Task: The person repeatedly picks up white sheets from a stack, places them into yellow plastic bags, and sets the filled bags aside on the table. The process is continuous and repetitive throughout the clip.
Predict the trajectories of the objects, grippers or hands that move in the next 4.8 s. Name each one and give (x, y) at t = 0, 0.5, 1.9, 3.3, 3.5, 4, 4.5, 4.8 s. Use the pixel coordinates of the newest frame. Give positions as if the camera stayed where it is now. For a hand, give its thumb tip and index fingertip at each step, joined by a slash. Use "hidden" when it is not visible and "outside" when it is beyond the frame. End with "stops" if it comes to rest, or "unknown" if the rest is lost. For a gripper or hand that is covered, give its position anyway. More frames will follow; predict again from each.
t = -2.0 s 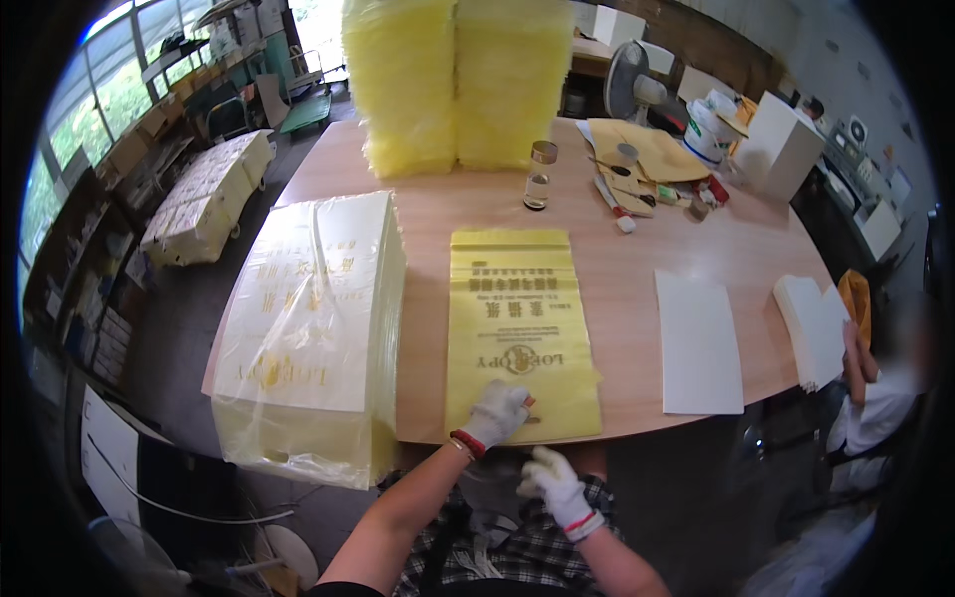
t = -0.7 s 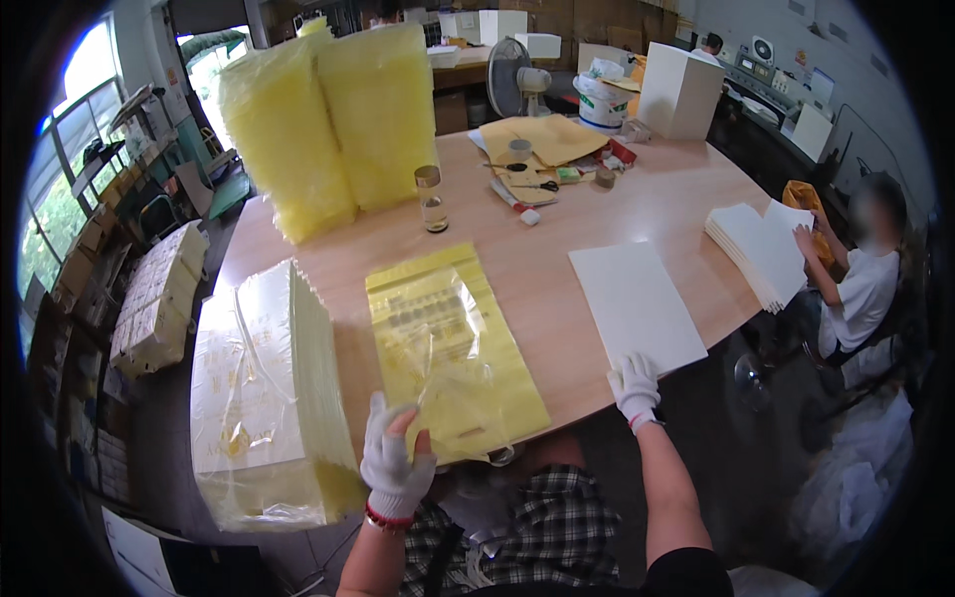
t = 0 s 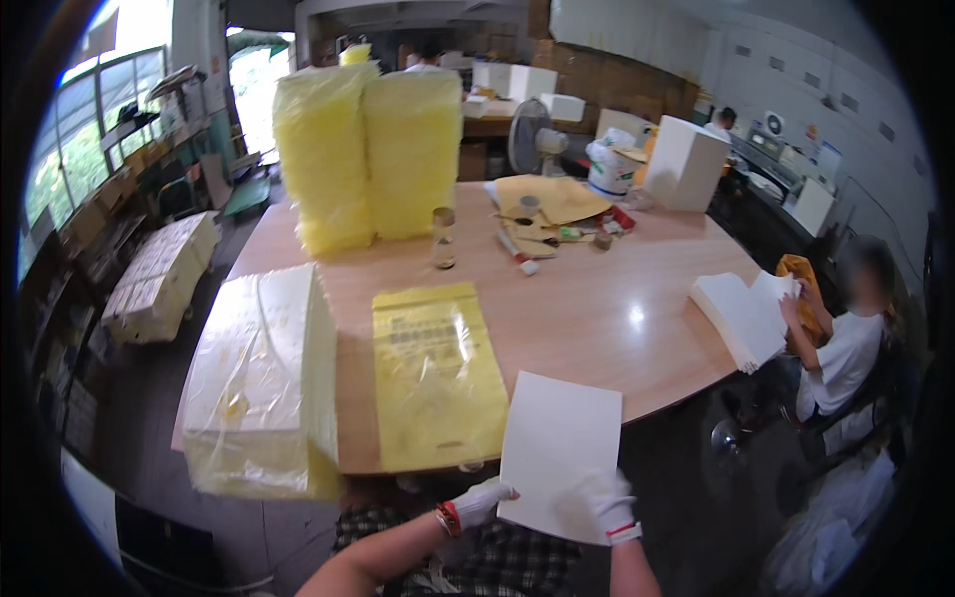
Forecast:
yellow printed plastic bag: (436, 373) (436, 373) (438, 445) (241, 364) (240, 365) (245, 354) stops
thin set of white sheets: (563, 454) (545, 445) (435, 493) (238, 358) (237, 359) (246, 349) stops
left hand: (519, 492)/(529, 482) (506, 509)/(507, 468) (389, 519)/(381, 512) (192, 444)/(192, 445) (202, 476)/(200, 476) (359, 511)/(362, 510) (503, 479)/(506, 476) (624, 437)/(626, 416)
right hand: (583, 477)/(587, 469) (543, 484)/(543, 469) (514, 511)/(524, 469) (304, 466)/(299, 462) (315, 479)/(313, 476) (634, 492)/(628, 490) (657, 480)/(652, 476) (714, 419)/(709, 417)

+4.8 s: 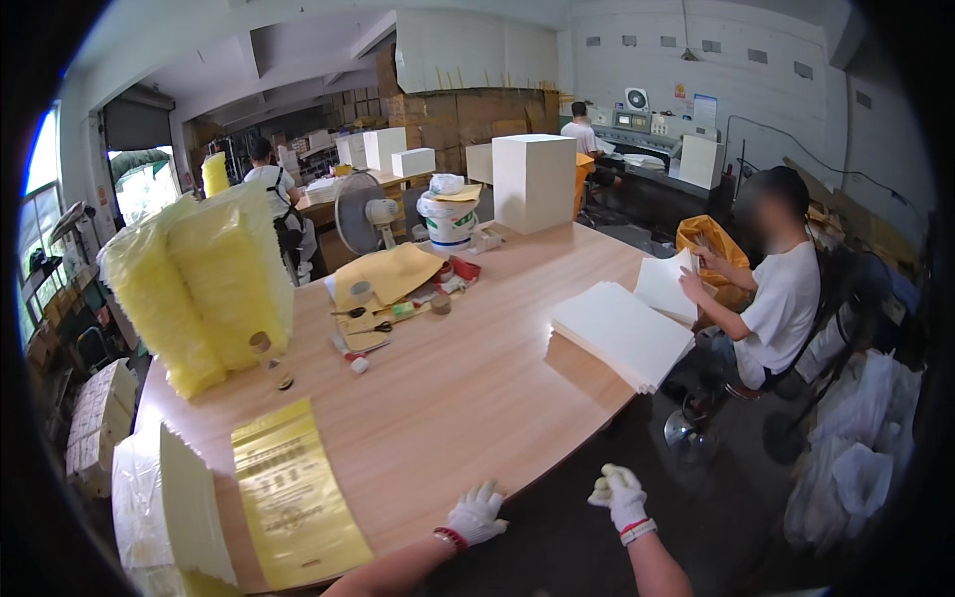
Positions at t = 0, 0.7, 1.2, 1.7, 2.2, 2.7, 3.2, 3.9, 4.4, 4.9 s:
staggered stack of white paper: (622, 333) (614, 347) (610, 354) (574, 386) (509, 430) (504, 454) (439, 449) stops
left hand: (503, 520)/(499, 498) (556, 486)/(556, 450) (557, 478)/(558, 445) (542, 490)/(521, 466) outside outside outside unknown
right hand: (613, 470)/(608, 467) (646, 305)/(663, 302) (633, 320)/(648, 323) (599, 339)/(615, 350) (537, 380)/(560, 398) (525, 421)/(541, 410) (403, 559)/(402, 543) outside (525, 566)/(518, 558) (512, 591)/(507, 563)

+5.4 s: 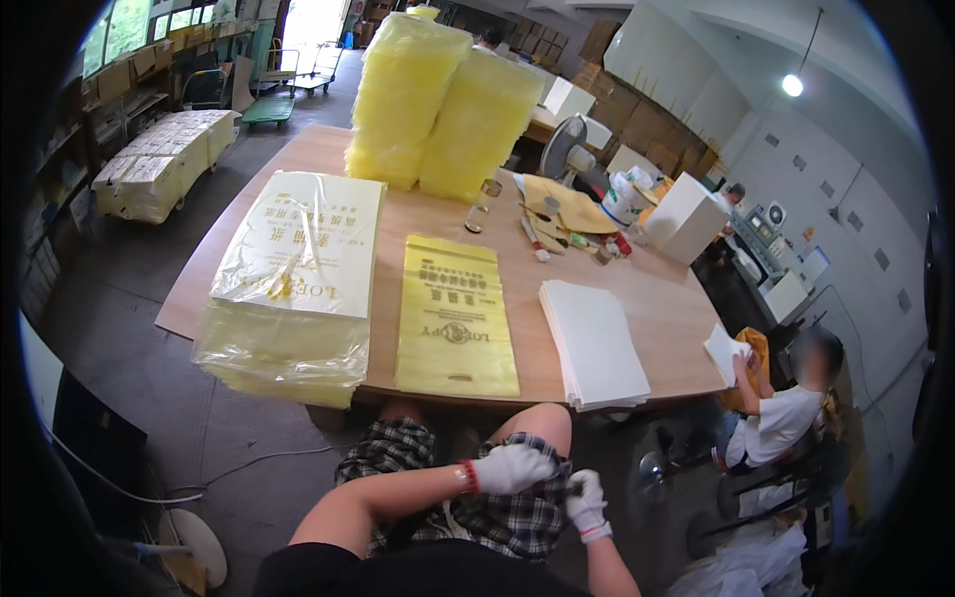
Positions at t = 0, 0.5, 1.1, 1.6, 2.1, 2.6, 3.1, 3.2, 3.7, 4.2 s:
yellow printed plastic bag: (455, 313) (455, 313) (448, 317) (448, 313) (448, 316) (448, 316) (448, 316) (448, 316) (441, 316) (436, 338)
thin set of white sheets: hidden hidden hidden hidden hidden (604, 328) (556, 392) (544, 384) (512, 415) (442, 413)
left hand: (530, 473)/(537, 469) (466, 491)/(470, 482) (453, 369)/(448, 368) (444, 313)/(444, 315) (450, 345)/(452, 318) (531, 425)/(533, 423) (508, 447)/(505, 418) (520, 462)/(514, 421) (499, 370)/(495, 361) (448, 403)/(454, 382)
right hand: (567, 482)/(575, 471) (527, 507)/(527, 501) (492, 425)/(488, 419) (483, 376)/(496, 365) (526, 402)/(531, 389) (587, 383)/(591, 376) (581, 427)/(561, 423) (545, 426)/(536, 419) (519, 436)/(523, 414) (495, 393)/(506, 368)

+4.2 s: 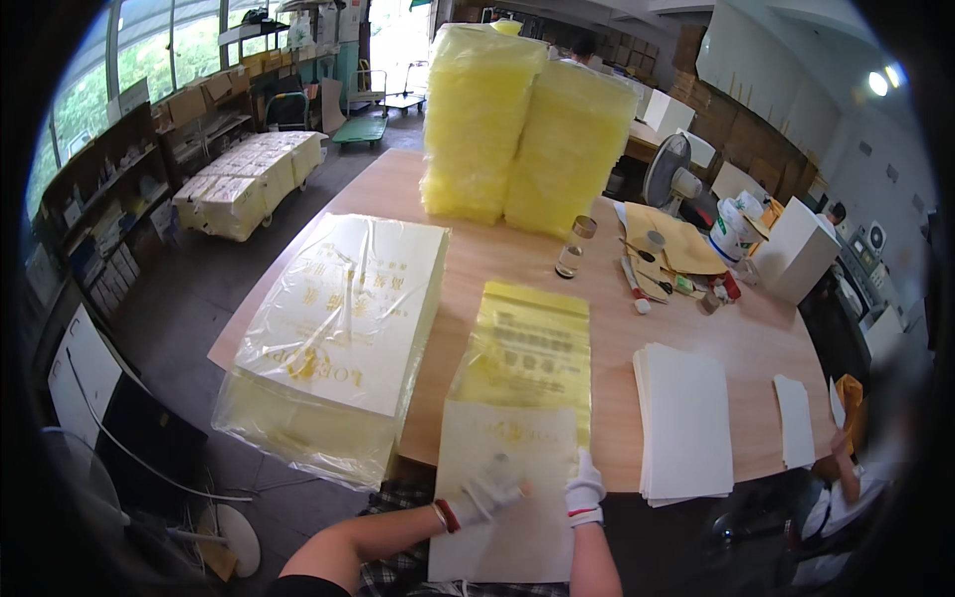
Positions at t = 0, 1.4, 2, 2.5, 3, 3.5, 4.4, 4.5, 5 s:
yellow printed plastic bag: (516, 403) (528, 452) (346, 302) stops
thin set of white sheets: (504, 490) (528, 460) (347, 296) stops
left hand: (509, 487)/(520, 467) (471, 539)/(475, 537) (243, 417)/(248, 421) (504, 452)/(507, 445) (530, 380)/(529, 374) (466, 487)/(471, 480) (515, 424)/(513, 430) (488, 393)/(497, 404) (493, 399)/(498, 400)
right hand: (569, 475)/(587, 448) (541, 527)/(533, 517) (398, 463)/(387, 459) (610, 456)/(619, 447) (603, 460)/(611, 452) (607, 456)/(613, 449) (537, 442)/(538, 447) (552, 450)/(563, 452) (558, 468)/(575, 458)

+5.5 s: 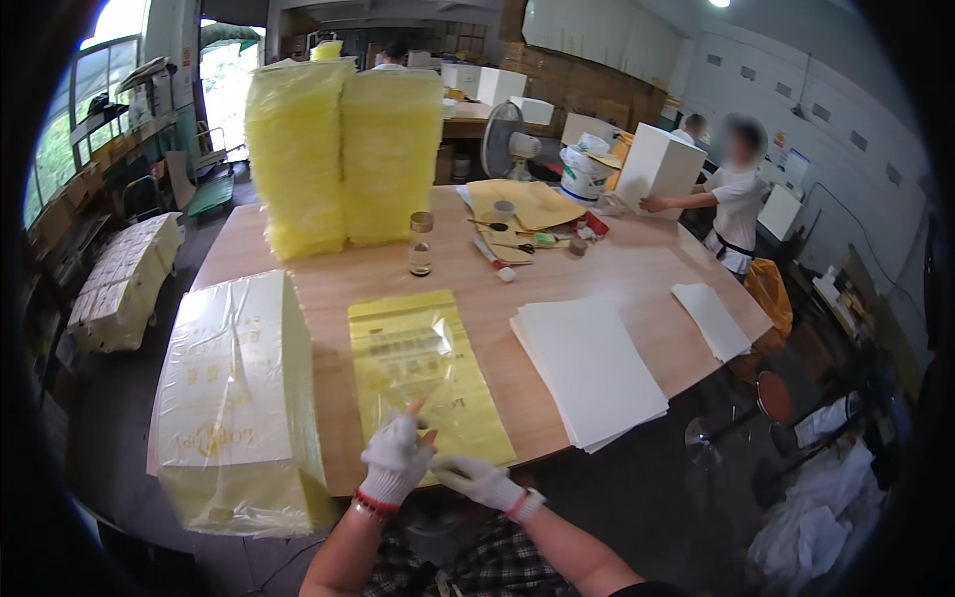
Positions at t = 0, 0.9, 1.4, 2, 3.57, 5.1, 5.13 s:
yellow printed plastic bag: (425, 385) (427, 388) (427, 388) (401, 409) (433, 412) (207, 387) (209, 383)
thin set of white sheets: hidden (595, 403) (544, 449) hidden (445, 503) (201, 380) (203, 378)
left hand: (423, 440)/(414, 408) (524, 473)/(532, 469) (531, 549)/(519, 504) (506, 476)/(502, 448) (388, 481)/(380, 475) (175, 474)/(176, 474) (174, 478)/(174, 476)
right hand: (445, 474)/(443, 464) (565, 462)/(564, 454) (519, 504)/(529, 480) (523, 514)/(527, 507) (507, 477)/(514, 434) (314, 480)/(310, 484) (308, 481)/(308, 486)

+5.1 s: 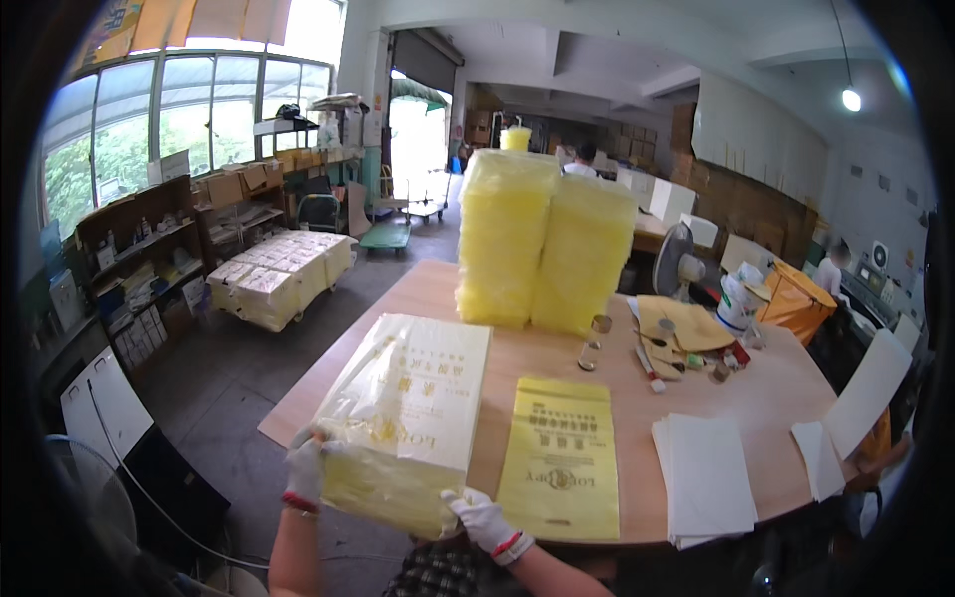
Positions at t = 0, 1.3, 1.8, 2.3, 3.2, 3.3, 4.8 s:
yellow printed plastic bag: (561, 455) (561, 455) (576, 452) (575, 446) (587, 449) (587, 449) (591, 495)
thin set of white sheets: hidden hidden hidden hidden (714, 472) (714, 473) (595, 546)
left hand: (322, 446)/(324, 444) (530, 549)/(536, 541) (559, 522)/(553, 518) (565, 492)/(561, 494) (554, 496)/(558, 466) (561, 510)/(568, 487) (618, 560)/(628, 536)
right hand: (454, 495)/(448, 501) outside (549, 582)/(547, 574) (577, 508)/(578, 512) (659, 541)/(686, 510) (674, 536)/(705, 504) (600, 577)/(616, 553)

